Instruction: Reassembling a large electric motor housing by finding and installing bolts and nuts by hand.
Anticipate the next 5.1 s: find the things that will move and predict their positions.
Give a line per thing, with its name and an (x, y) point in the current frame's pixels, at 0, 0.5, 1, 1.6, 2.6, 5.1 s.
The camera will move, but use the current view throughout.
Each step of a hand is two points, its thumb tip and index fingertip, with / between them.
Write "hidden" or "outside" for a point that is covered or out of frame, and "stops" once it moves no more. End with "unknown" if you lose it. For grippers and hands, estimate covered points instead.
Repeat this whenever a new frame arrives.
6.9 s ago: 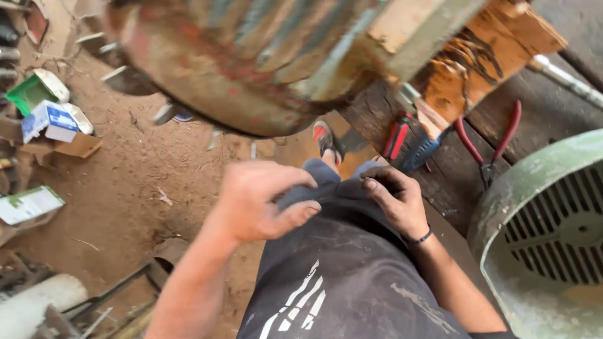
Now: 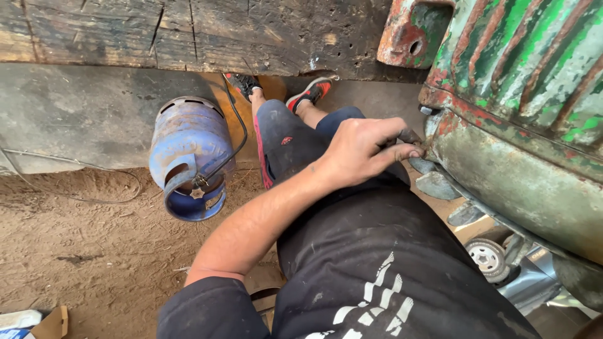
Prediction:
left hand: (415, 149)/(407, 142) (430, 141)/(413, 141) (418, 155)/(412, 136) (365, 134)/(368, 136) (321, 292)/(319, 287) unknown

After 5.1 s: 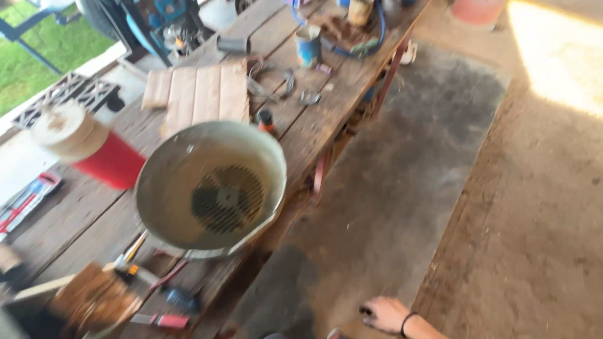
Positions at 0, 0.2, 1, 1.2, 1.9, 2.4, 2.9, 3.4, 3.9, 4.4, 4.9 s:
right hand: (363, 320)/(362, 314) (378, 257)/(376, 253) unknown

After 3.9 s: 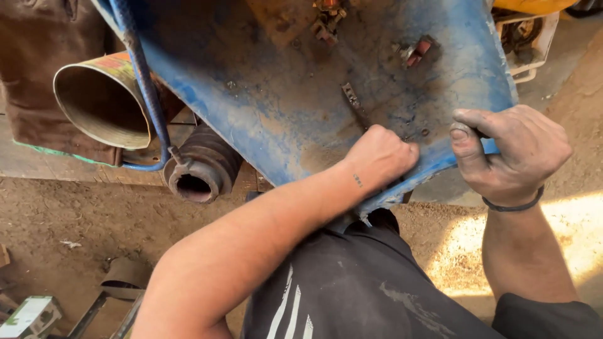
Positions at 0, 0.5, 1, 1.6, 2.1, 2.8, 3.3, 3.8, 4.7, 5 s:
small metal nut: hidden (342, 228) (368, 238) (412, 199) (328, 287) outside outside outside outside outside
left hand: (400, 154)/(399, 160) (338, 230)/(341, 234) (361, 249)/(370, 243) (336, 150)/(332, 145) (300, 303)/(303, 286) outside (57, 261)/(64, 255) unknown
right hand: (456, 127)/(458, 113) (449, 133)/(448, 119) (398, 213)/(400, 187) (400, 206)/(413, 186) (326, 289)/(331, 283) outside outside outside outside outside

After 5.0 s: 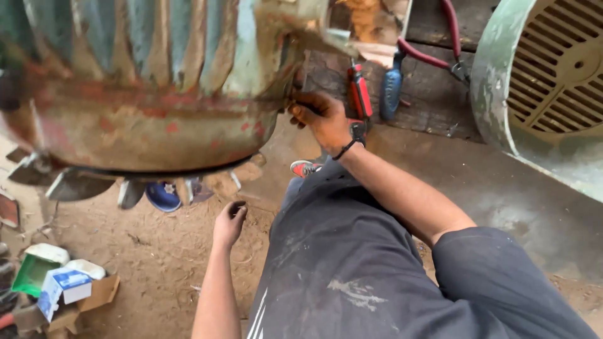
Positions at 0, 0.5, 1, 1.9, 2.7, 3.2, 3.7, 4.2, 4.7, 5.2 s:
left hand: (245, 207)/(245, 201) (294, 194)/(292, 186) (301, 198)/(297, 192) (304, 195)/(299, 189) (306, 194)/(301, 189) (313, 193)/(306, 188) (325, 184)/(316, 181) (321, 187)/(314, 182) (322, 185)/(318, 178) (314, 187)/(310, 180)
right hand: (292, 106)/(294, 96) (294, 111)/(293, 100) (289, 110)/(289, 100) (292, 107)/(291, 104) (291, 107)/(290, 105) (288, 121)/(285, 122) (285, 122)/(279, 119) (286, 127)/(279, 121) (289, 111)/(291, 111) (297, 102)/(299, 96)

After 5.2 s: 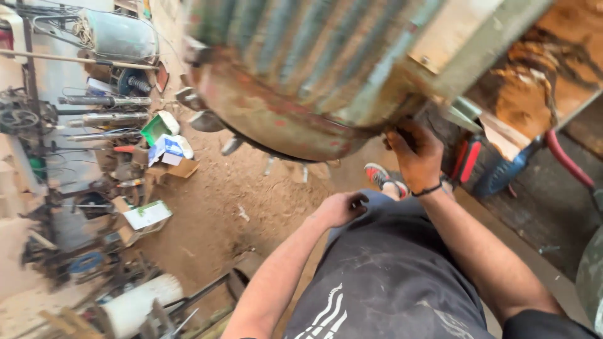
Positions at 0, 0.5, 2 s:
left hand: (364, 210)/(365, 202) (343, 195)/(346, 189) (245, 31)/(255, 24)
right hand: (391, 134)/(397, 128) (395, 124)/(399, 122) (434, 44)/(431, 40)

